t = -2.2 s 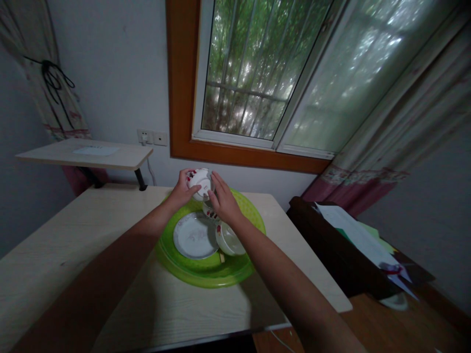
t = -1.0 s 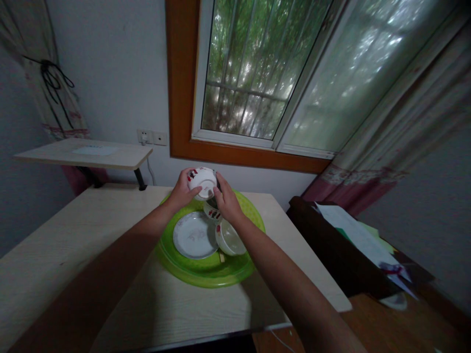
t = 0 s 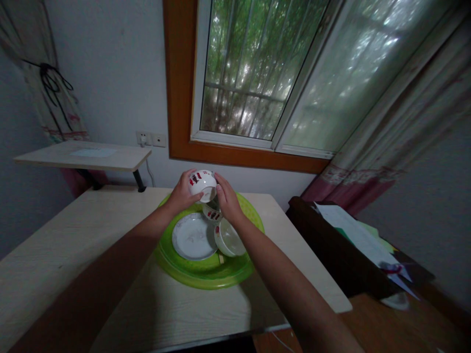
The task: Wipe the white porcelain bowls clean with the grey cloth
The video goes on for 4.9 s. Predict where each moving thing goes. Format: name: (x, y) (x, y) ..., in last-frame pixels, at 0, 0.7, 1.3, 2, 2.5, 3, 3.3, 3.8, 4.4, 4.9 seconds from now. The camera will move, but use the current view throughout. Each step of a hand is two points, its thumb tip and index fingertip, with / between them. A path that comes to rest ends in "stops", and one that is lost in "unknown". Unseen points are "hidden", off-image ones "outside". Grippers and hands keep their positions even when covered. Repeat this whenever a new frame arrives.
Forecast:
grey cloth: (216, 190) (209, 182) (220, 189) (213, 174) (214, 176) (207, 174) (217, 175) (208, 176) (208, 182) (215, 178)
left hand: (202, 194)/(196, 171) (206, 195)/(198, 172) (200, 188)/(188, 170) (205, 193)/(197, 178) (202, 190)/(189, 176) (203, 194)/(194, 179) stops
right hand: (218, 187)/(214, 175) (210, 193)/(206, 177) (210, 192)/(217, 173) (214, 193)/(210, 176) (212, 191)/(212, 173) (205, 199)/(200, 181) (213, 190)/(216, 172) (203, 200)/(197, 182) (206, 198)/(200, 181) (215, 190)/(212, 174)

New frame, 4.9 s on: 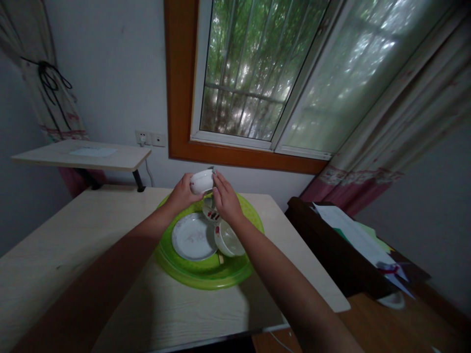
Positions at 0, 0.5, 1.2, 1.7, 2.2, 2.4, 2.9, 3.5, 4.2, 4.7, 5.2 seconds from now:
white porcelain bowl with red and black pattern: (202, 182) (200, 184) (205, 180) (206, 184) (198, 181) (197, 178) (198, 177) (197, 175) (198, 180) (205, 183) (203, 186)
grey cloth: (215, 178) (208, 178) (220, 192) (222, 188) (204, 175) (208, 171) (214, 179) (212, 176) (205, 173) (220, 179) (208, 182)
left hand: (203, 194)/(196, 179) (203, 197)/(197, 180) (202, 191)/(190, 177) (205, 195)/(199, 176) (201, 193)/(193, 177) (201, 190)/(189, 176) (201, 189)/(189, 176) (200, 187)/(186, 175) (201, 194)/(193, 180) (204, 196)/(196, 180) (203, 197)/(197, 181)
right hand: (215, 190)/(212, 174) (205, 199)/(199, 181) (209, 193)/(221, 173) (212, 193)/(219, 173) (204, 202)/(199, 183) (208, 197)/(204, 178) (211, 193)/(214, 173) (212, 192)/(210, 174) (203, 201)/(195, 184) (216, 189)/(220, 171) (207, 195)/(204, 177)

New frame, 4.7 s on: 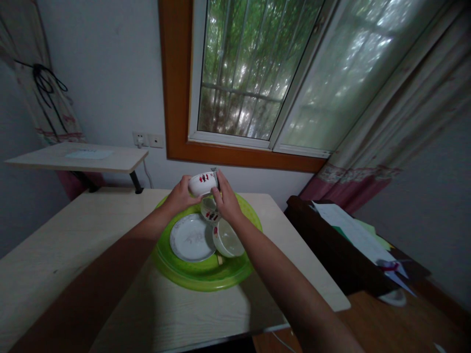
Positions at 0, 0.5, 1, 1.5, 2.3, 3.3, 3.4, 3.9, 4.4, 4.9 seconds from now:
white porcelain bowl with red and black pattern: (203, 183) (201, 186) (201, 179) (203, 180) (199, 180) (196, 178) (195, 176) (196, 177) (198, 185) (204, 185)
grey cloth: (217, 179) (206, 182) (213, 198) (218, 194) (213, 183) (208, 184) (208, 184) (210, 186) (204, 179) (218, 183)
left hand: (202, 197)/(194, 181) (201, 198)/(195, 182) (200, 193)/(188, 178) (201, 193)/(189, 179) (199, 192)/(187, 175) (198, 191)/(186, 176) (198, 190)/(186, 175) (198, 189)/(184, 175) (202, 199)/(194, 179) (203, 198)/(196, 181)
right hand: (214, 189)/(217, 171) (204, 196)/(201, 177) (215, 187)/(217, 176) (210, 191)/(220, 175) (208, 193)/(208, 175) (205, 198)/(198, 184) (205, 197)/(198, 182) (211, 193)/(210, 174) (202, 202)/(194, 185) (215, 189)/(216, 172)

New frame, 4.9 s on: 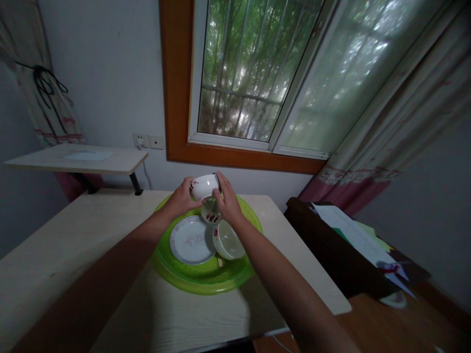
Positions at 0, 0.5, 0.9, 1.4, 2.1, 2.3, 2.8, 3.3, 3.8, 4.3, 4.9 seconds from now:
grey cloth: (219, 184) (203, 187) (218, 184) (216, 200) (208, 186) (215, 185) (207, 188) (217, 200) (218, 201) (219, 185) (207, 180)
right hand: (215, 190)/(217, 173) (202, 203)/(196, 184) (214, 191)/(216, 173) (217, 190)/(220, 175) (207, 197)/(203, 180) (213, 191)/(212, 174) (205, 198)/(201, 181) (213, 191)/(219, 175) (213, 192)/(221, 176) (209, 196)/(218, 173) (205, 201)/(198, 184)

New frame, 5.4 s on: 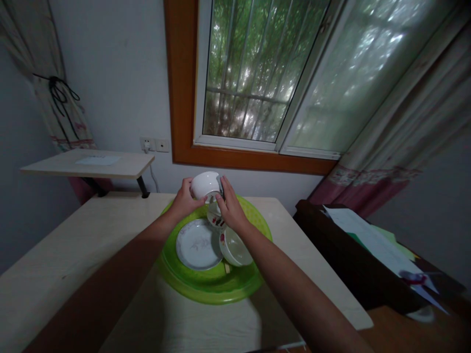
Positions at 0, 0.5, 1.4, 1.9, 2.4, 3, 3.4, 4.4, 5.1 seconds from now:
grey cloth: (221, 187) (210, 185) (215, 183) (213, 185) (221, 188) (210, 187) (221, 189) (214, 188) (210, 184)
right hand: (217, 196)/(220, 177) (209, 204)/(206, 184) (213, 200)/(212, 181) (214, 200)/(211, 181) (220, 194)/(220, 179) (211, 204)/(205, 186) (220, 195)/(220, 180) (214, 199)/(211, 181) (205, 207)/(200, 188)

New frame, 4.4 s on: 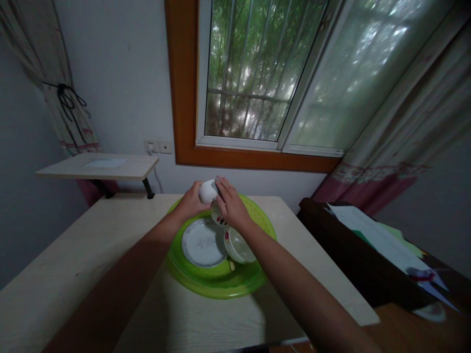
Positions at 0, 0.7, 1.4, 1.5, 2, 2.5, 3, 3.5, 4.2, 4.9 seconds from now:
grey cloth: (218, 187) (214, 184) (216, 187) (210, 191) (226, 201) (221, 185) (228, 201) (226, 191) (225, 187) (224, 187)
right hand: (218, 198)/(215, 181) (210, 206)/(204, 188) (215, 201)/(211, 183) (211, 203)/(205, 187) (227, 190)/(226, 178) (216, 199)/(218, 177) (220, 195)/(229, 177) (219, 199)/(222, 178) (223, 194)/(223, 177) (223, 194)/(223, 177)

